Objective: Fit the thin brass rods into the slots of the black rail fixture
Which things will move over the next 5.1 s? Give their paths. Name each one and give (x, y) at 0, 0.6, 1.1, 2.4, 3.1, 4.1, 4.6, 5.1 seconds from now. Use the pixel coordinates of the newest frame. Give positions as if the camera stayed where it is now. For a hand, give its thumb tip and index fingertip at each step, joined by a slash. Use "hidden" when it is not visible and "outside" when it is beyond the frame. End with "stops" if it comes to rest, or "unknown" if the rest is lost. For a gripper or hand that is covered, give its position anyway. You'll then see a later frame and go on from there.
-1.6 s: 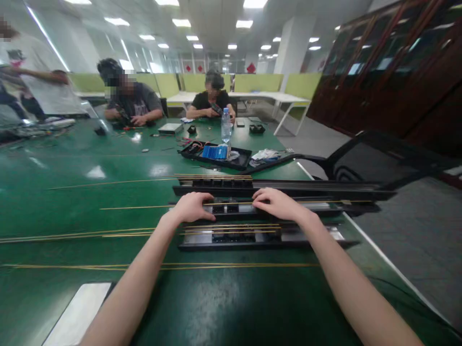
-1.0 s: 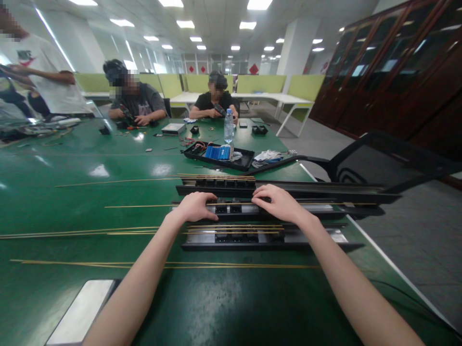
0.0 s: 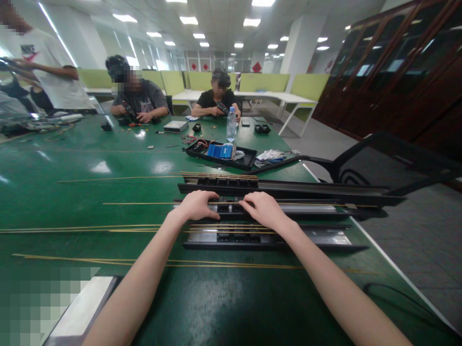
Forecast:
right hand: (240, 202)/(245, 208) (241, 202)/(245, 207) (243, 202)/(247, 206) (246, 203)/(249, 206) (248, 202)/(252, 207) (252, 202)/(254, 206) (253, 203)/(255, 206) (255, 203)/(256, 207)

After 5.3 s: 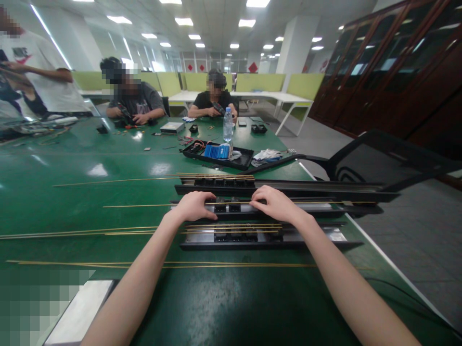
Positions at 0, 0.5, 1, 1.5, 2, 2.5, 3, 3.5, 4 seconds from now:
right hand: (251, 203)/(253, 207) (252, 203)/(253, 207) (254, 203)/(255, 207) (256, 203)/(256, 207) (255, 203)/(255, 207) (253, 204)/(254, 206) (234, 203)/(240, 207) stops

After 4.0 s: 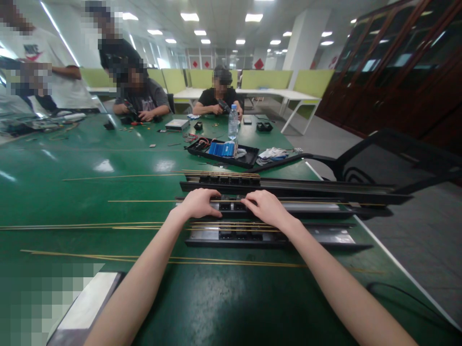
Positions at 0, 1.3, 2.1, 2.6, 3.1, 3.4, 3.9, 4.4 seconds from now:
right hand: (242, 201)/(246, 206) (243, 200)/(247, 206) (248, 200)/(251, 205) (250, 201)/(253, 205) (252, 201)/(255, 205) (253, 200)/(256, 204) (255, 200)/(258, 206) (258, 201)/(259, 206)

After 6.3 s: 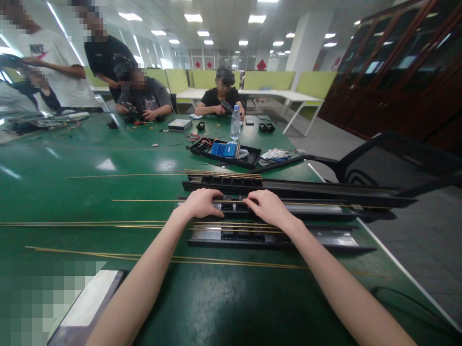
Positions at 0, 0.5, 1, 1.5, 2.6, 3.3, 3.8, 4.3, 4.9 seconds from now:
right hand: (245, 199)/(248, 205) (245, 200)/(249, 206) (246, 200)/(250, 206) (248, 201)/(249, 205) (251, 201)/(252, 204) (253, 201)/(256, 205) (255, 202)/(258, 205) (256, 201)/(260, 206) (260, 202)/(263, 206)

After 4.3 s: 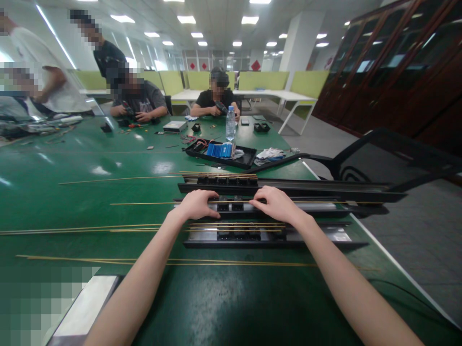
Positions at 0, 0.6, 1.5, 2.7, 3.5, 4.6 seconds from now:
right hand: (251, 201)/(255, 205) (255, 201)/(257, 205) (259, 201)/(260, 205) (240, 201)/(244, 205) stops

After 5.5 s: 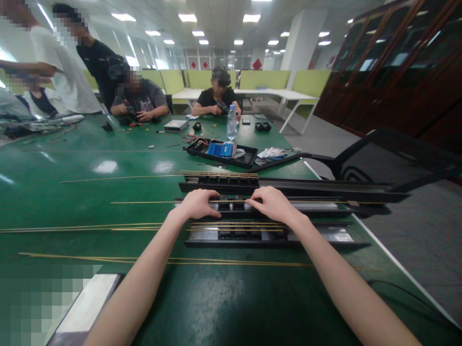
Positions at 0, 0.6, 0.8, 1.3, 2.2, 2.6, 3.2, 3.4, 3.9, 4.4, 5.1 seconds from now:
right hand: (247, 200)/(252, 204) (251, 201)/(255, 204) (252, 200)/(257, 205) (255, 201)/(259, 206) (258, 200)/(258, 202) (243, 200)/(247, 204) (241, 200)/(246, 205) stops

